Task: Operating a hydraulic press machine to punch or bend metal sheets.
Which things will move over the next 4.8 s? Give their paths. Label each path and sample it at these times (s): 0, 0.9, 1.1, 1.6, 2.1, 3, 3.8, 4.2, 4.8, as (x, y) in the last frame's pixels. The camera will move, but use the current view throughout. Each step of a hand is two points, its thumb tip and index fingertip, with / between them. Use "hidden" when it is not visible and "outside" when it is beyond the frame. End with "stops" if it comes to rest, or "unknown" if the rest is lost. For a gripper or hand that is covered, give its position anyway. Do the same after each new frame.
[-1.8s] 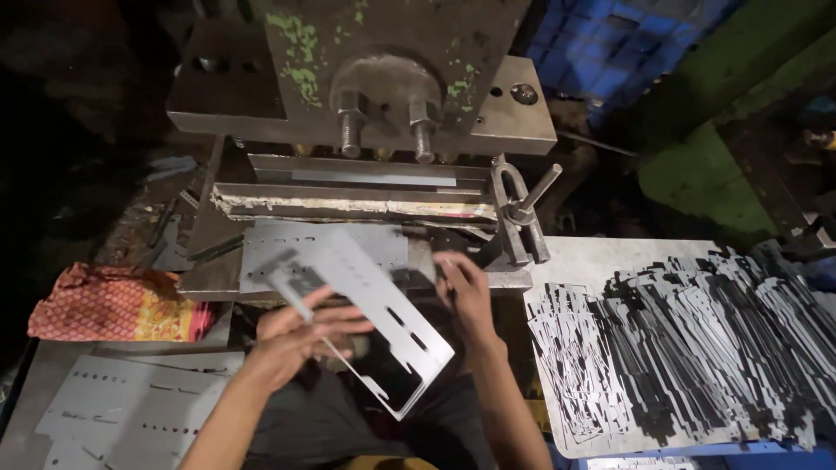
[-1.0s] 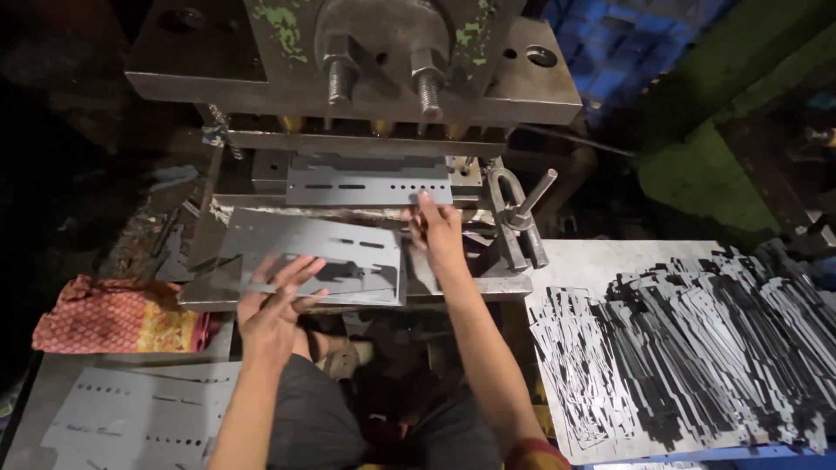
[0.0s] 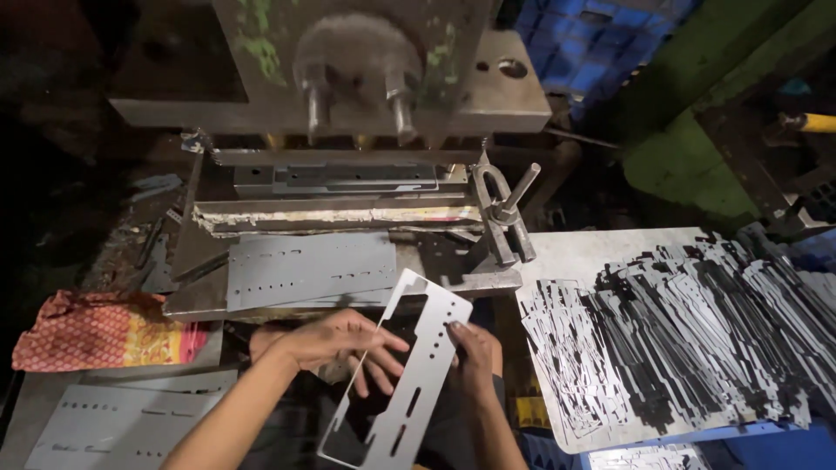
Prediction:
grey perforated metal sheet: (355, 176) (399, 294) (514, 344) (571, 361) hidden hidden hidden hidden hidden
grey perforated metal sheet: (396, 376) (351, 174) (359, 178) (359, 178) (357, 187) (575, 356) hidden hidden hidden
grey perforated metal sheet: (311, 268) (311, 268) (311, 268) (320, 265) (237, 260) (357, 175) (368, 205) (418, 356) (371, 346)
grey perforated metal sheet: hidden hidden hidden hidden (313, 272) (313, 272) (260, 244) (353, 190) (356, 178)
left hand: (377, 328)/(403, 336) (335, 199)/(345, 190) (358, 204)/(367, 208) (307, 315)/(329, 239) (230, 303)/(237, 287) (333, 315)/(323, 256) (267, 280)/(262, 295) (358, 201)/(373, 215) (329, 323)/(356, 307)
right hand: (457, 324)/(446, 336) (472, 309)/(455, 324) (553, 392)/(552, 388) (514, 372)/(512, 362) (413, 198)/(395, 198) (548, 403)/(540, 398) (407, 216)/(398, 237) (468, 367)/(452, 390) (408, 274)/(399, 282)

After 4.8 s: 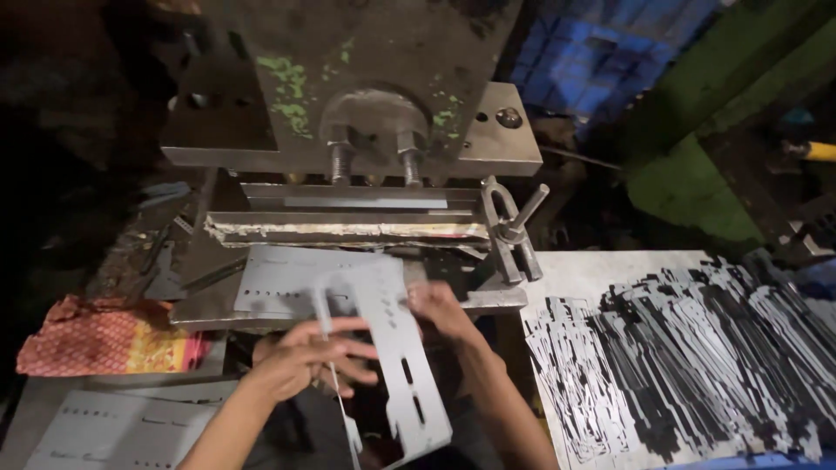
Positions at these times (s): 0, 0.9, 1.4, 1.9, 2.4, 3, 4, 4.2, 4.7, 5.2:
grey perforated metal sheet: (381, 366) (373, 209) (373, 195) (373, 195) (363, 208) (611, 391) hidden hidden hidden hidden
grey perforated metal sheet: (364, 200) (424, 366) (402, 371) (381, 367) (280, 265) (376, 206) (376, 206) (376, 206) (451, 330) (587, 369)
grey perforated metal sheet: (313, 281) (313, 281) (313, 281) (313, 281) (313, 281) (313, 281) (325, 296) (253, 294) (350, 208) (370, 207)
left hand: (338, 343)/(363, 326) (346, 217)/(361, 220) (354, 254)/(366, 273) (331, 351)/(356, 328) (244, 291)/(250, 264) (365, 278)/(361, 255) (329, 315)/(341, 289) (247, 325)/(246, 310) (338, 220)/(348, 218) (340, 340)/(357, 274)
right hand: (415, 294)/(406, 301) (474, 378)/(464, 411) (456, 375)/(441, 395) (416, 315)/(408, 328) (403, 227)/(386, 245) (616, 434)/(589, 426) (440, 263)/(433, 258) (436, 233)/(424, 228) (528, 368)/(511, 373) unknown

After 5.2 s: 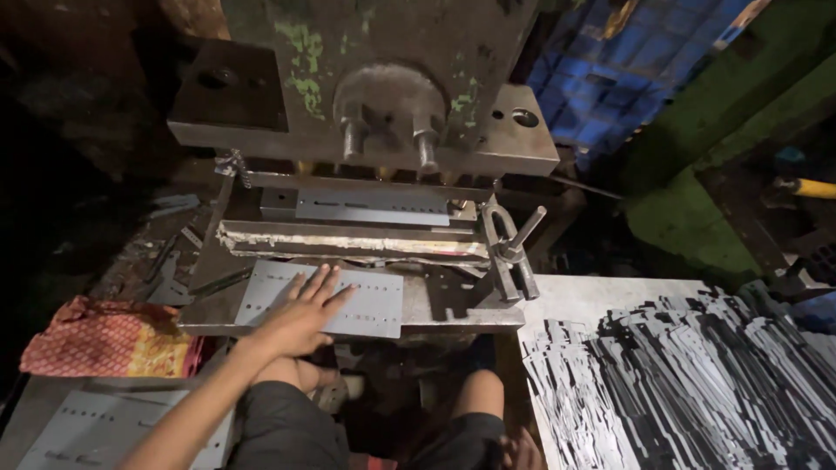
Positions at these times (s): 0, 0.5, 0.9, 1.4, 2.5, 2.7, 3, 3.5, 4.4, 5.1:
grey perforated metal sheet: (372, 206) (372, 206) (372, 206) (372, 206) (394, 362) (421, 417) (426, 436) (349, 363) (374, 229) (374, 229)
grey perforated metal sheet: (321, 299) (319, 306) (322, 310) (248, 284) (359, 225) (367, 222) (367, 222) (367, 222) (411, 425) (317, 362)
left hand: (329, 352)/(351, 286) (308, 350)/(337, 280) (313, 350)/(338, 286) (231, 332)/(226, 335) (354, 235)/(368, 245) (402, 297)/(411, 314) (406, 388)/(428, 385) (315, 374)/(327, 338) (407, 354)/(429, 365) (287, 382)/(293, 343)

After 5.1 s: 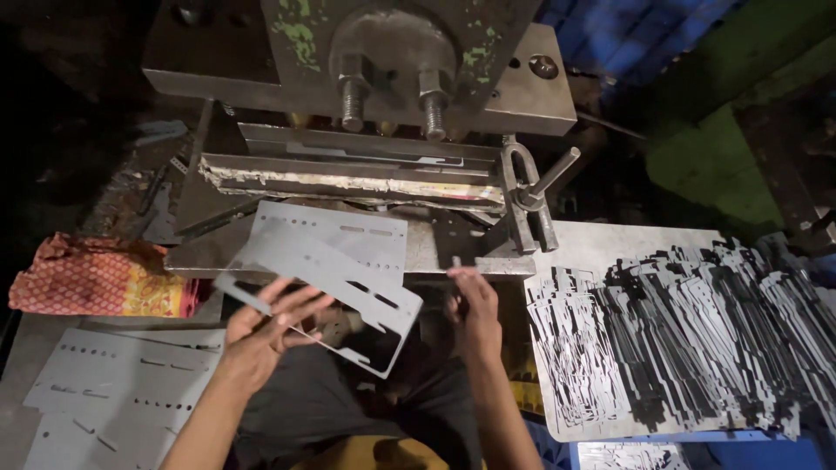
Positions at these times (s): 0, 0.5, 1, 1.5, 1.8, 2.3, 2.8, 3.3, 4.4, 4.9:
grey perforated metal sheet: (381, 154) (401, 246) (577, 332) (578, 351) hidden hidden hidden hidden hidden hidden
grey perforated metal sheet: (320, 295) (328, 161) (370, 150) (372, 153) (372, 153) (372, 153) (372, 153) (409, 219) (504, 324) (579, 348)
grey perforated metal sheet: (333, 238) (333, 238) (333, 238) (333, 238) (333, 238) (259, 274) (243, 257) (309, 232) (374, 139) (374, 142)
left hand: (289, 314)/(294, 275) (331, 200)/(335, 176) (354, 158)/(370, 169) (360, 152)/(370, 171) (382, 223)/(380, 208) (286, 292)/(296, 269) (235, 292)/(231, 282) (279, 257)/(279, 251) (407, 195)/(400, 173) (367, 159)/(380, 172)
right hand: (463, 274)/(451, 273) (468, 273)/(463, 268) (612, 399)/(593, 410) (618, 418)/(597, 418) (565, 402)/(550, 393) (490, 354)/(494, 341) (433, 283)/(429, 276) (431, 257)/(427, 252) (531, 374)/(533, 368) unknown

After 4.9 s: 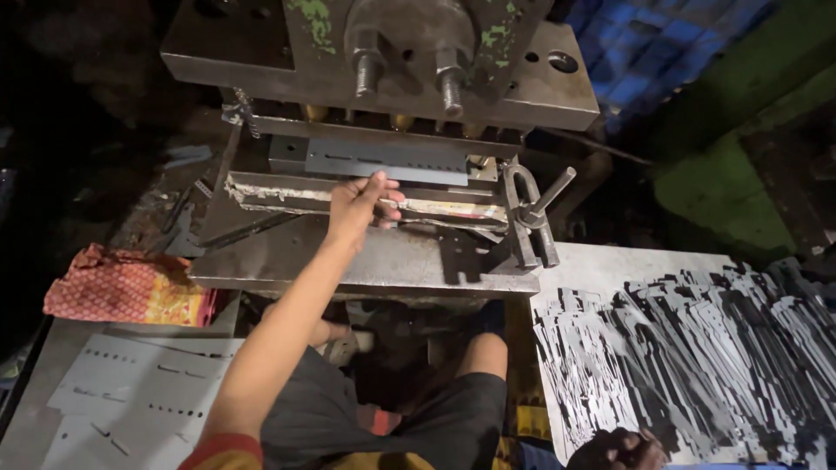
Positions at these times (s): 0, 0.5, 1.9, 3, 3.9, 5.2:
stack of grey metal sheets: (141, 379) (141, 379) (145, 386) (93, 465) (319, 224) (304, 237)
stack of grey metal sheets: (118, 444) (118, 444) outside (136, 406) (136, 406) (110, 443)
left hand: (380, 175)/(392, 188) (212, 347)/(222, 341) outside outside (252, 262)/(249, 249) outside

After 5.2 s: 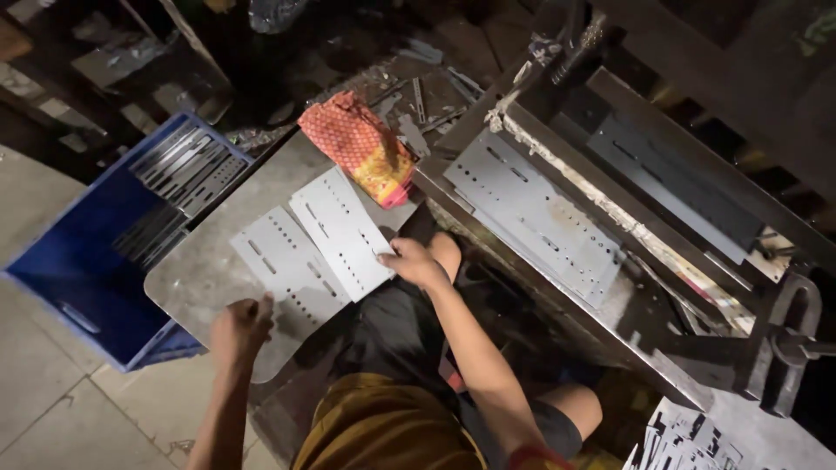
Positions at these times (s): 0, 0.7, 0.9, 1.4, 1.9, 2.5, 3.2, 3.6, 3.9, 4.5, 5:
stack of grey metal sheets: (313, 255) (295, 276) (303, 268) (346, 258) (548, 253) (607, 251) (699, 313) stops
grey perforated metal sheet: hidden hidden hidden hidden hidden hidden (569, 213) (582, 223) (601, 199) (587, 238) (581, 197)
left hand: (270, 299)/(264, 322) (281, 288)/(277, 300) (294, 293)/(286, 291) (325, 269)/(327, 258) (481, 236)/(483, 218) (535, 248)/(557, 240) (532, 210)/(558, 205) (535, 194)/(562, 193) (546, 163)/(554, 172) (533, 229)/(562, 229) (546, 223)/(536, 215)
right hand: (378, 259)/(381, 259) (349, 295)/(363, 291) (340, 301)/(362, 299) (389, 307)/(394, 311) (491, 336)/(493, 323) (486, 383)/(484, 370) (598, 349)/(611, 340) (609, 328)/(625, 303) (687, 304)/(689, 289) (646, 341)/(641, 351) (545, 381)/(536, 379)

